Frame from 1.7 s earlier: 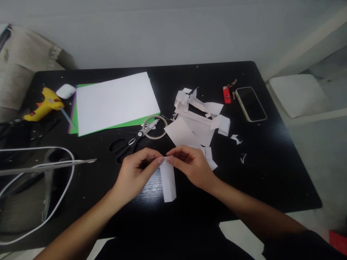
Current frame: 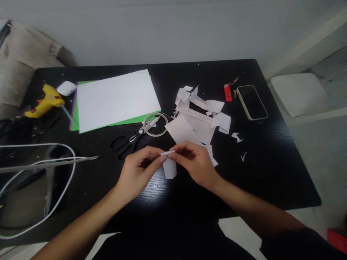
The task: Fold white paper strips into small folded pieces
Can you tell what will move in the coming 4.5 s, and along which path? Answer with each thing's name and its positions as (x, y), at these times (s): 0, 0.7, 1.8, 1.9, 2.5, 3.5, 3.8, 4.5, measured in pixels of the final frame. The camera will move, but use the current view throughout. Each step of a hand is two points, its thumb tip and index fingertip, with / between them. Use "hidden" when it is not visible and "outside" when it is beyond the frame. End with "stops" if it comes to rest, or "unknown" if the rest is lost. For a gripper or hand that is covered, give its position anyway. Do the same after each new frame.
folded white paper strip: (169, 165) (176, 160) (182, 155) (184, 155) (182, 153) (178, 157) (186, 140) (186, 142)
black-handled scissors: (134, 137) (136, 135) (132, 136) (135, 135) (143, 134) (152, 144) (144, 136) (158, 149)
left hand: (165, 157)/(166, 157) (137, 141)/(135, 141) (126, 149)/(122, 145) (128, 147)/(124, 142) (151, 153)/(134, 142) (141, 152)/(139, 144) (138, 147)/(132, 138) (151, 158)/(148, 150)
right hand: (167, 156)/(170, 153) (172, 148)/(178, 152) (178, 152)/(181, 140) (180, 148)/(180, 140) (181, 141)/(184, 139) (171, 158)/(169, 157) (182, 139)/(183, 136) (181, 139)/(184, 134)

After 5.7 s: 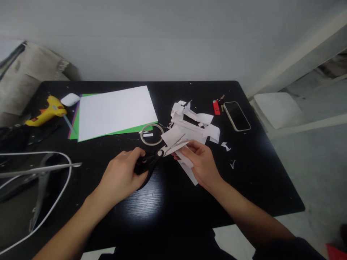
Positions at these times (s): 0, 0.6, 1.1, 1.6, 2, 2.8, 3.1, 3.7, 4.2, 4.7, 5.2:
folded white paper strip: (182, 149) (181, 149) (181, 148) (181, 149) (182, 149) (181, 150) (182, 149) (182, 149) (175, 155) (172, 162) (165, 169)
black-handled scissors: (155, 157) (155, 158) (155, 157) (156, 158) (155, 158) (155, 158) (155, 158) (155, 158) (145, 146) (143, 144) (143, 140)
left hand: (147, 165)/(145, 159) (150, 168)/(147, 161) (148, 167)/(145, 161) (148, 168)/(145, 165) (148, 167)/(144, 165) (147, 167)/(144, 165) (146, 167)/(142, 165) (147, 167)/(140, 168) (145, 155)/(135, 150) (139, 153)/(131, 143) (157, 168)/(160, 160)
right hand: (177, 146)/(177, 146) (177, 149)/(181, 145) (178, 149)/(184, 143) (179, 149)/(184, 144) (178, 149)/(184, 144) (178, 149)/(184, 144) (179, 149)/(185, 144) (179, 148)/(185, 145) (176, 155)/(180, 154) (170, 163)/(175, 159) (163, 169)/(168, 162)

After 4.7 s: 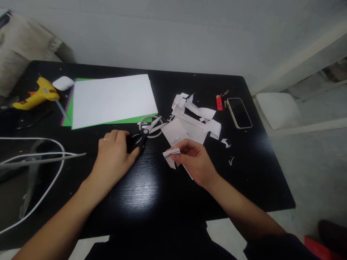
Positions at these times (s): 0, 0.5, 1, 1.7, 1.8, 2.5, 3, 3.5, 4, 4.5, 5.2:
folded white paper strip: (172, 155) (163, 162) (163, 167) (159, 173) (159, 173) (157, 159) (157, 154) (158, 154) (158, 155) (151, 148) (153, 146)
left hand: (137, 145)/(128, 135) (156, 161)/(159, 153) (159, 160)/(159, 160) (158, 155)/(157, 161) (161, 156)/(158, 162) (160, 158)/(158, 155) (154, 156)/(157, 156) (151, 153)/(156, 153) (149, 154)/(157, 155) (151, 152)/(141, 126) (158, 155)/(146, 131)
right hand: (169, 156)/(174, 152) (161, 162)/(167, 155) (159, 164)/(164, 158) (159, 157)/(162, 162) (158, 158)/(161, 162) (161, 159)/(162, 145) (160, 160)/(162, 147) (161, 163)/(164, 143) (163, 154)/(162, 148) (162, 155)/(169, 153) (161, 157)/(162, 152)

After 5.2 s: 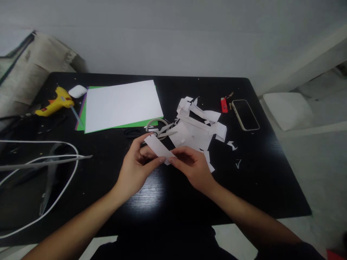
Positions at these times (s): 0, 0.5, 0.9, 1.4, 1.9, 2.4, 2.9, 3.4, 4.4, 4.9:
folded white paper strip: (160, 149) (158, 149) (162, 153) (171, 148) (172, 147) (171, 147) (168, 146) (167, 143) (165, 151) (153, 155)
small creased white paper piece: (206, 156) (206, 156) (206, 156) (206, 156) (206, 156) (206, 156) (206, 156) (206, 156) (206, 156) (197, 154)
left hand: (165, 157)/(152, 134) (165, 155)/(162, 150) (166, 158)/(162, 157) (164, 160)/(166, 152) (167, 167)/(164, 144) (166, 162)/(166, 157) (161, 154)/(162, 157) (165, 156)/(163, 154) (157, 158)/(159, 159) (147, 144)/(143, 144)
right hand: (168, 160)/(168, 155) (167, 161)/(170, 151) (168, 159)/(168, 154) (169, 157)/(174, 153) (173, 151)/(174, 151) (173, 151)/(175, 152) (171, 153)/(170, 151) (167, 162)/(173, 147) (169, 160)/(167, 157) (202, 160)/(199, 149)

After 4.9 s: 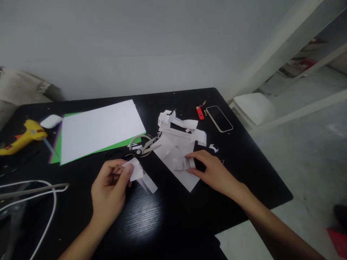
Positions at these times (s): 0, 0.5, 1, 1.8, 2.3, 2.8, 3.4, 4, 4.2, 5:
folded white paper strip: (138, 174) (149, 178) (147, 179) (147, 176) (145, 176) (148, 182) (148, 182) (146, 177) (147, 181) (141, 177)
small creased white paper piece: (184, 164) (173, 174) (172, 171) (168, 175) (166, 179) (163, 182) stops
left hand: (131, 165)/(127, 165) (141, 166)/(139, 160) (144, 172)/(139, 165) (141, 171)/(145, 177) (141, 170)/(143, 179) (145, 174)/(146, 175) (137, 175)/(145, 179) (142, 171)/(145, 173) (144, 172)/(146, 174) (145, 175)/(144, 169)
right hand: (189, 169)/(185, 159) (177, 185)/(169, 161) (156, 178)/(153, 166) (151, 178)/(150, 176) (149, 177)/(149, 165) (144, 173)/(146, 173) (151, 170)/(146, 176) (143, 174)/(145, 170) (145, 173)/(146, 174) (146, 173)/(146, 172)

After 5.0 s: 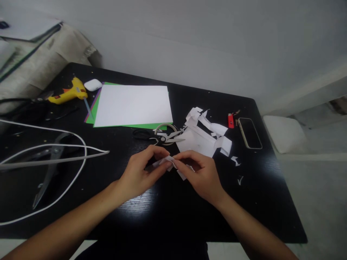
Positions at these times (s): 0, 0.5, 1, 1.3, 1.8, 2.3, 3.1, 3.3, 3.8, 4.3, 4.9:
folded white paper strip: (166, 162) (167, 168) (167, 173) (167, 175) (162, 171) (169, 177) (174, 149) (173, 150) (163, 159) (166, 159) (168, 163)
left hand: (169, 162)/(168, 156) (167, 159)/(167, 161) (170, 159)/(169, 160) (166, 162)/(171, 152) (169, 160)/(168, 153) (168, 161)/(173, 159) (172, 162)/(165, 150) (172, 160)/(170, 159) (173, 164)/(172, 167) (167, 157)/(164, 153) (167, 163)/(168, 162)

